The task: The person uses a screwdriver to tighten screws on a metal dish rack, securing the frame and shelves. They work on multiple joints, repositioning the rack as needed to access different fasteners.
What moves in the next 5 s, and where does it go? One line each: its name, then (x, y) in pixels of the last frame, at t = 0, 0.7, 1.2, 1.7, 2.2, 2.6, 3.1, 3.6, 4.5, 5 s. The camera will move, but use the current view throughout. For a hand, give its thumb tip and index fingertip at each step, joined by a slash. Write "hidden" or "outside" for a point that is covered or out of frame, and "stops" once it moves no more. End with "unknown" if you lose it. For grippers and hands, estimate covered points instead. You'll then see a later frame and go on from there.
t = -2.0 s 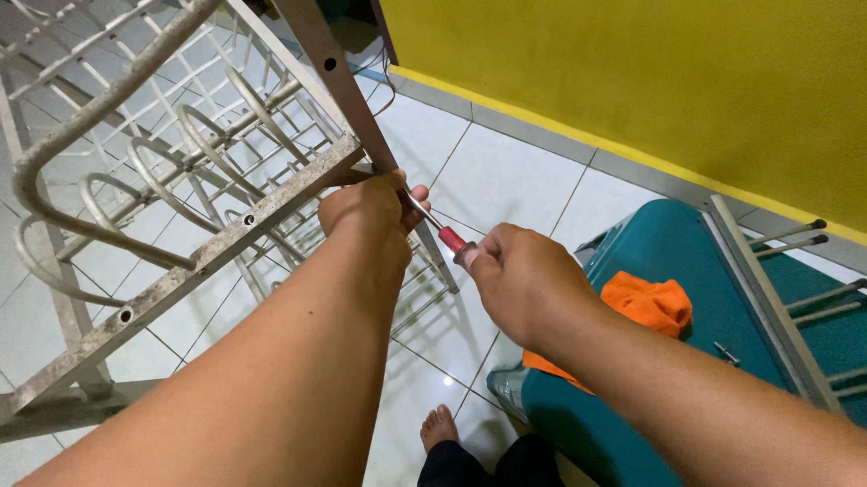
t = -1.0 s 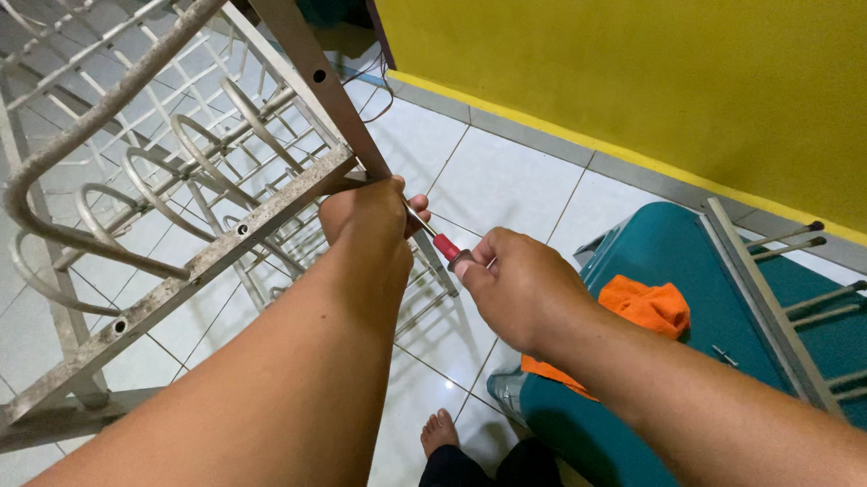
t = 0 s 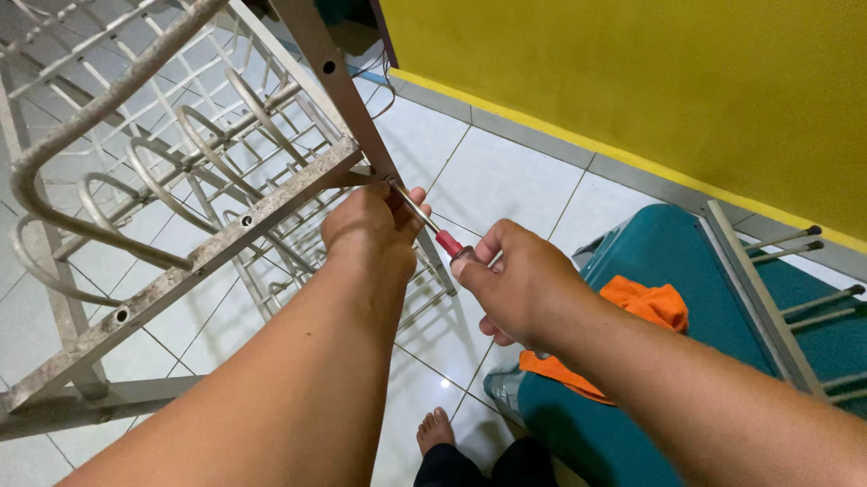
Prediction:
right hand: (457, 265)/(480, 274) (454, 249)/(470, 260) (473, 255)/(477, 267) (464, 255)/(461, 272) (446, 258)/(452, 286) (451, 256)/(449, 284) (445, 258)/(463, 282) (462, 271)/(480, 274) (457, 276)/(482, 270) (467, 251)/(489, 269)

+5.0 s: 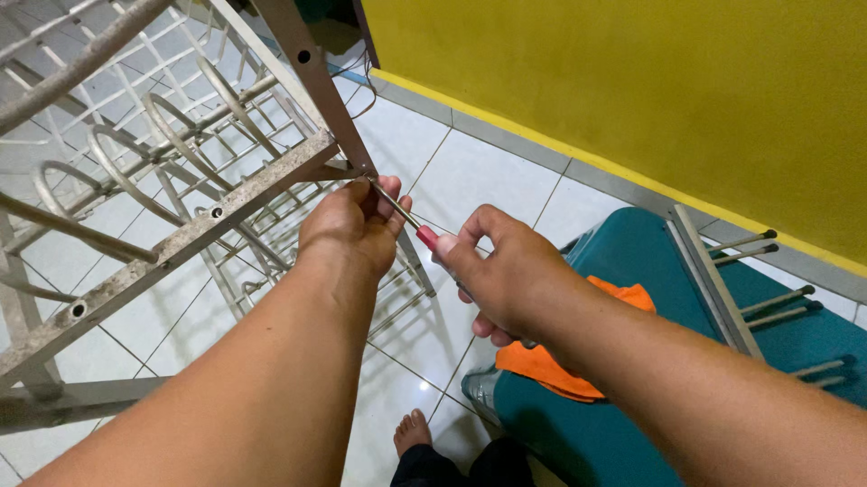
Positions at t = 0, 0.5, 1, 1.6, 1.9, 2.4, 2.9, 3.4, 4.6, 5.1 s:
screwdriver with clear handle and red collar: (444, 256) (450, 248) (446, 253) (444, 259) (443, 254) (448, 259) (459, 268) (461, 308) (656, 466) outside
small silver screw: (368, 179) (371, 179) (370, 181) (371, 184) (373, 184) (372, 180) (371, 187) (373, 230) hidden hidden
left hand: (359, 188)/(371, 179) (358, 185)/(370, 180) (357, 182)/(368, 179) (365, 183)/(374, 179) (366, 175)/(375, 176) (369, 181)/(376, 180) (376, 181)/(384, 182) (388, 195)/(398, 197) (603, 387)/(599, 381) (588, 390)/(583, 385)
right hand: (451, 252)/(472, 270) (431, 258)/(465, 264) (449, 251)/(462, 267) (432, 260)/(441, 277) (428, 263)/(458, 263) (433, 277)/(451, 271) (453, 276)/(465, 292) (451, 316)/(458, 326) (646, 460)/(626, 432) outside/(645, 465)

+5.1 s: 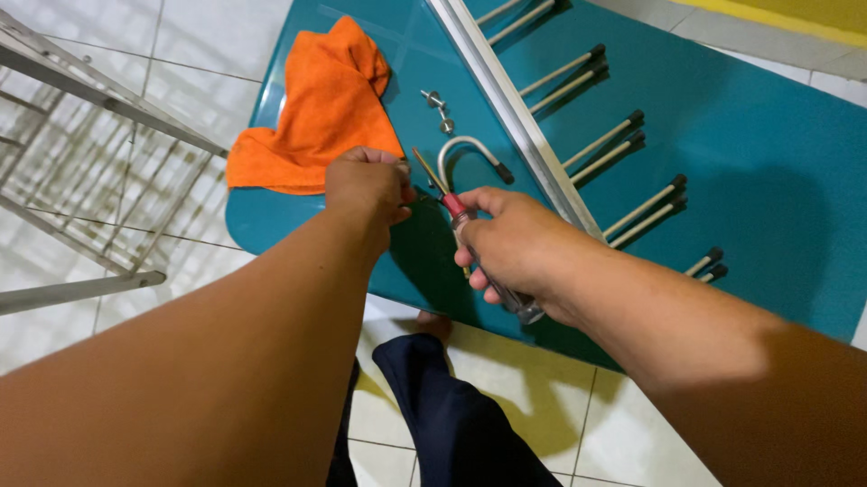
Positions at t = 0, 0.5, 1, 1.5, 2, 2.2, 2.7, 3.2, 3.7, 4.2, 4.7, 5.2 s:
screwdriver with clear handle and red collar: (467, 227) (472, 233) (366, 250) (66, 324) outside outside outside outside outside outside outside outside
left hand: (405, 169)/(398, 166) (403, 172)/(403, 160) (286, 164)/(298, 153) outside outside outside outside outside outside outside outside outside
right hand: (458, 229)/(450, 213) (465, 234)/(454, 222) (353, 221)/(372, 263) (34, 327)/(101, 335) outside outside outside outside outside outside outside outside

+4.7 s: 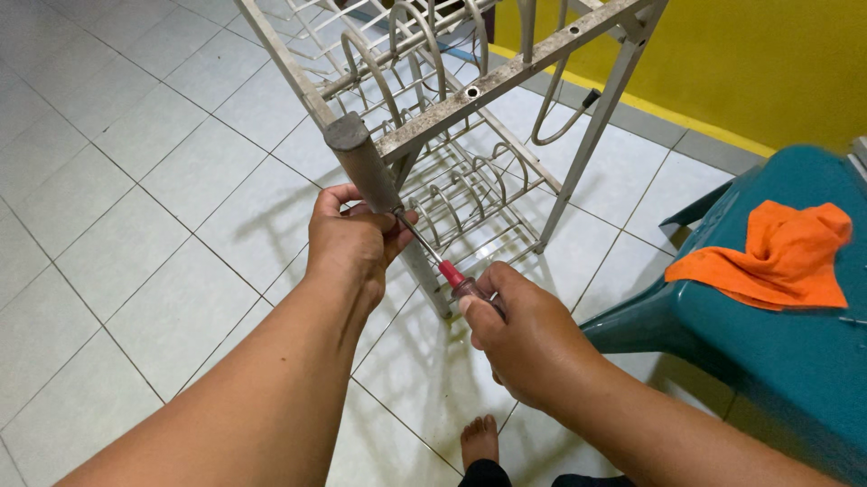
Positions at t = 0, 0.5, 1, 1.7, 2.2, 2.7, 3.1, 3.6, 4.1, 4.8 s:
left hand: (391, 220)/(368, 191) (392, 220)/(369, 191) (415, 218)/(414, 226) (392, 226)/(376, 187) (391, 218)/(378, 198) (395, 218)/(379, 195) (389, 212)/(369, 197) stops
right hand: (457, 298)/(468, 310) (464, 303)/(483, 286) (454, 309)/(461, 320) (459, 289)/(463, 330) (472, 307)/(470, 354) (454, 296)/(475, 316) (455, 307)/(491, 313) (457, 295)/(484, 312) (461, 284)/(468, 321) (457, 286)/(456, 305)

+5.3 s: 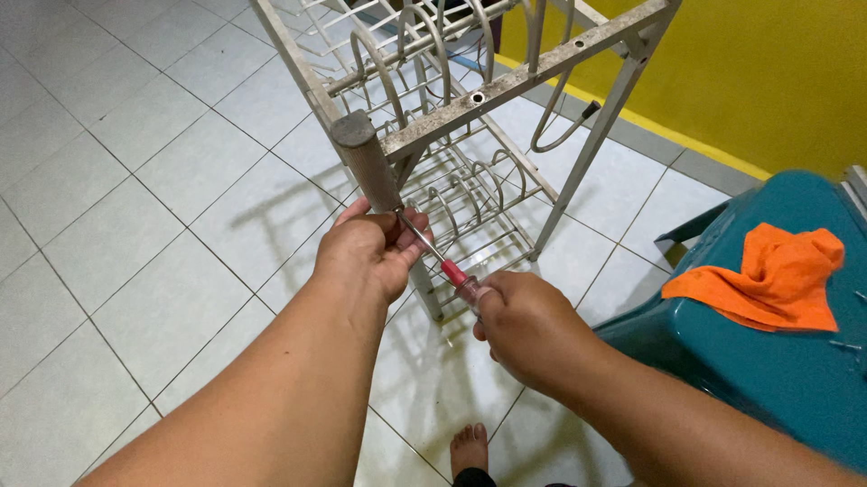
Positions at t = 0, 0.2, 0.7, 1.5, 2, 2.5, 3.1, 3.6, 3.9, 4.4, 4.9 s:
left hand: (388, 221)/(368, 204) (389, 220)/(370, 203) (387, 223)/(371, 201) (392, 221)/(371, 200) (392, 218)/(373, 197) (392, 222)/(370, 199) (389, 216)/(397, 207) (386, 211)/(392, 209) stops
right hand: (471, 285)/(462, 302) (455, 313)/(483, 313) (465, 298)/(459, 336) (458, 316)/(494, 300) (468, 323)/(491, 305) (448, 322)/(483, 313) (452, 317)/(482, 307) (461, 315)/(477, 300) (455, 312)/(481, 277) (467, 315)/(481, 296) (459, 319)/(472, 286)

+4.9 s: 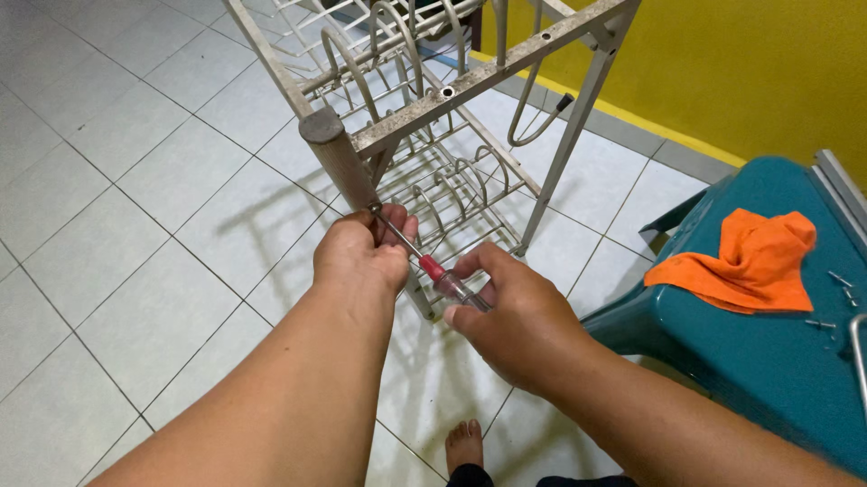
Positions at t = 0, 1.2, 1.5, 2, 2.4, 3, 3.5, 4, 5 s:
right hand: (447, 314)/(459, 282) (439, 301)/(460, 295) (439, 290)/(455, 301) (460, 299)/(466, 292) (438, 310)/(460, 271) (453, 286)/(463, 292) (439, 300)/(438, 312) (443, 314)/(461, 300) (441, 321)/(470, 307)

